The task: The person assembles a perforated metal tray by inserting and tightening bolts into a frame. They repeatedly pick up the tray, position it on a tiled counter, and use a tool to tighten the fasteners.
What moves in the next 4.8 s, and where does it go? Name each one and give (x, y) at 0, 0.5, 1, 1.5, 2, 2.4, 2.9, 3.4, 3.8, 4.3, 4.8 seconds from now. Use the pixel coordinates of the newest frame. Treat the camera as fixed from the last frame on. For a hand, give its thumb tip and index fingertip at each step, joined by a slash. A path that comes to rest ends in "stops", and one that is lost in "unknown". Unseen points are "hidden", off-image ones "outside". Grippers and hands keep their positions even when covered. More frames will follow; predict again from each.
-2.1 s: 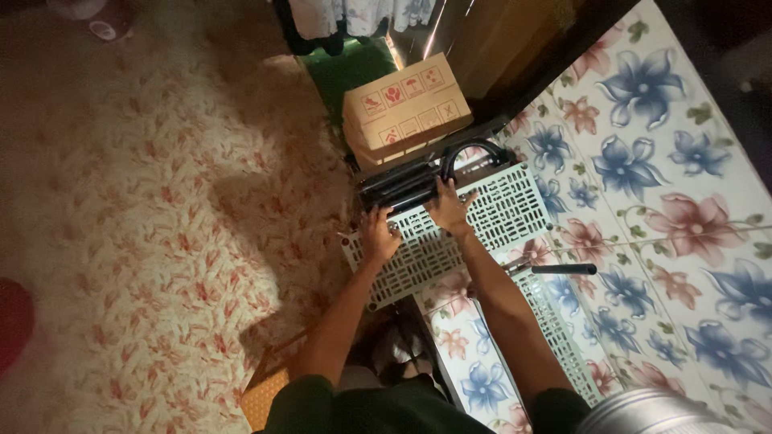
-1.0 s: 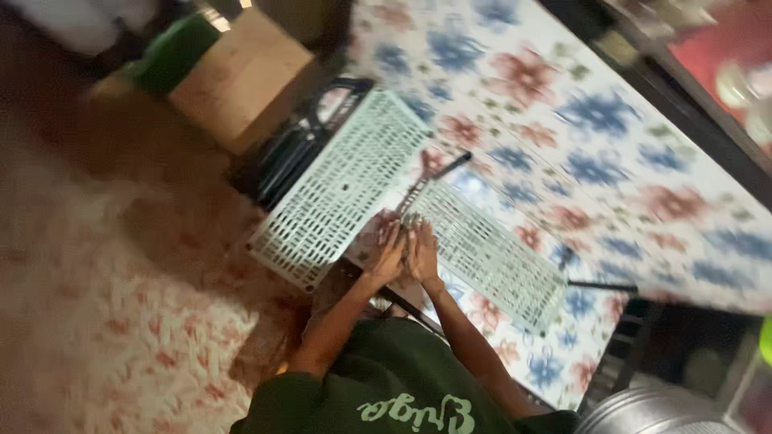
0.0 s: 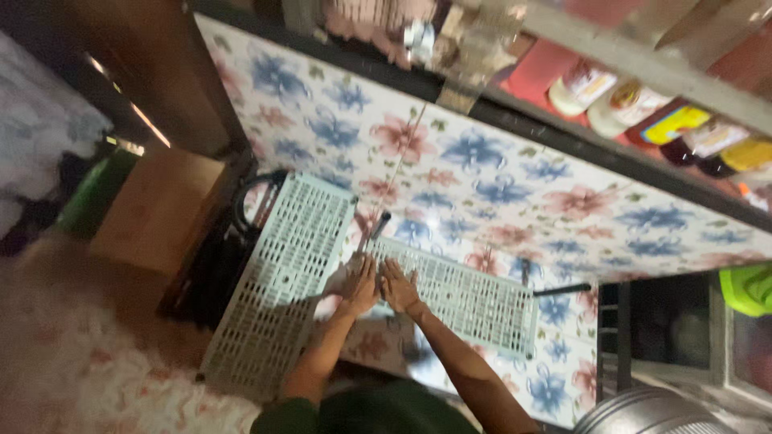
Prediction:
left hand: (380, 285)/(374, 255) (381, 264)/(378, 229) (381, 240)/(369, 216) (379, 232)/(377, 222) (381, 226)/(382, 215) (367, 216)/(376, 214) (369, 220)/(380, 210) (392, 233)/(381, 211) (387, 223)/(382, 216) stops
right hand: (380, 278)/(382, 259) (378, 248)/(380, 223) (382, 224)/(383, 215) (375, 220)/(389, 220) (377, 223)/(385, 216) (381, 226)/(381, 208) (382, 230)/(380, 208) (383, 226)/(381, 207) stops

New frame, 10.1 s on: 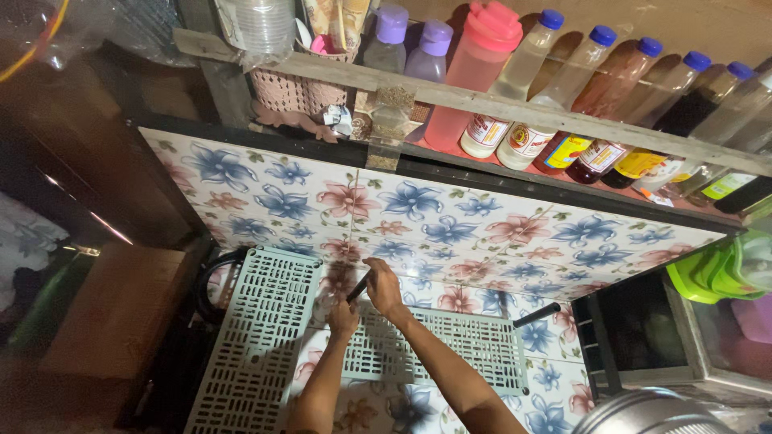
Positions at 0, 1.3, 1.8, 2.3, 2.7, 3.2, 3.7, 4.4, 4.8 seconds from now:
straight black tube: (359, 287) (380, 293) (387, 308) (388, 330) (385, 366) (294, 386) (222, 415) (167, 407) (166, 402)
left hand: (356, 298)/(336, 276) (364, 300)/(352, 289) (369, 309)/(361, 296) (369, 333)/(359, 317) (366, 373)/(355, 353) (284, 410)/(257, 406) outside (186, 423)/(155, 430) (174, 431)/(156, 430)
right hand: (371, 279)/(366, 260) (406, 280)/(409, 265) (403, 311)/(415, 291) (404, 332)/(414, 311) (402, 370)/(412, 345) (319, 370)/(319, 340) (234, 388)/(227, 360) (165, 389)/(171, 368) (171, 384)/(168, 362)

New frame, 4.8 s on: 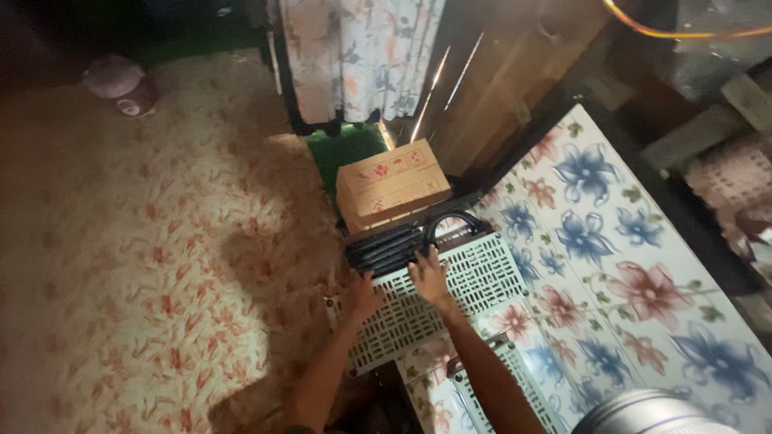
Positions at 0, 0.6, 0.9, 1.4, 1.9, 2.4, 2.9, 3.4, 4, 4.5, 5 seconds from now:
left hand: (380, 288)/(369, 272) (501, 363)/(521, 339) (520, 376)/(541, 350) (540, 396)/(544, 361) outside outside outside outside outside outside outside
right hand: (409, 262)/(416, 246) (509, 358)/(520, 340) (510, 376)/(527, 349) (556, 407)/(570, 393) outside outside outside outside outside outside outside

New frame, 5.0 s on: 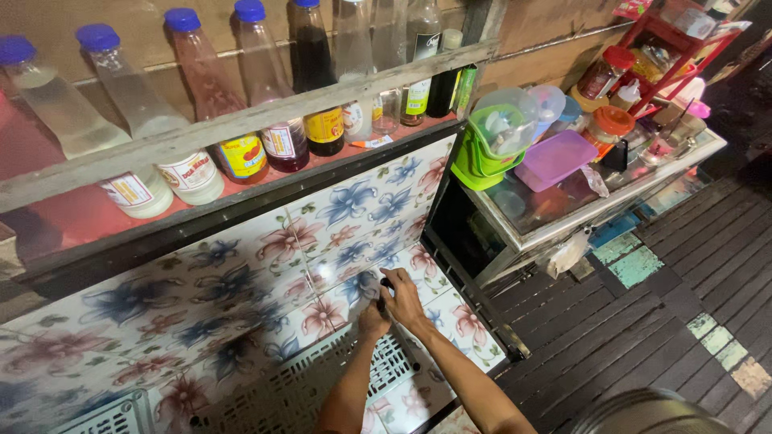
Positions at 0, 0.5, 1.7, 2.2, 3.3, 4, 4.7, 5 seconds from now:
left hand: (390, 307)/(383, 302) (391, 309)/(382, 300) (391, 314)/(383, 303) (393, 316)/(382, 303) (394, 322)/(383, 303) stops

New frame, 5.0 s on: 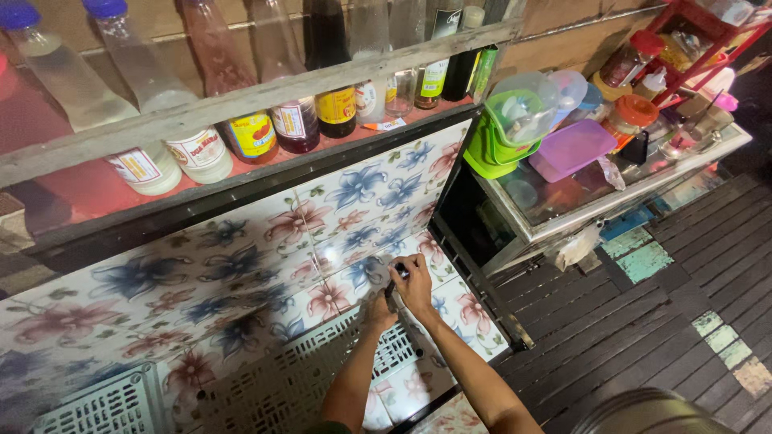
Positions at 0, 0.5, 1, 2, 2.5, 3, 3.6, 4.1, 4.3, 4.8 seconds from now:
straight black tube: (394, 278) (395, 277) (395, 277) (410, 321) (407, 327) (364, 356) outside outside outside outside
left hand: (399, 309)/(388, 289) (398, 308)/(387, 290) (396, 308)/(386, 288) (393, 307)/(393, 287) (397, 308)/(386, 285) (333, 347)/(327, 339) outside outside outside outside
right hand: (391, 270)/(394, 260) (395, 268)/(397, 257) (393, 268)/(398, 255) (422, 341)/(430, 324) (423, 353)/(426, 335) (397, 351)/(409, 337) (278, 421)/(281, 399) outside outside outside

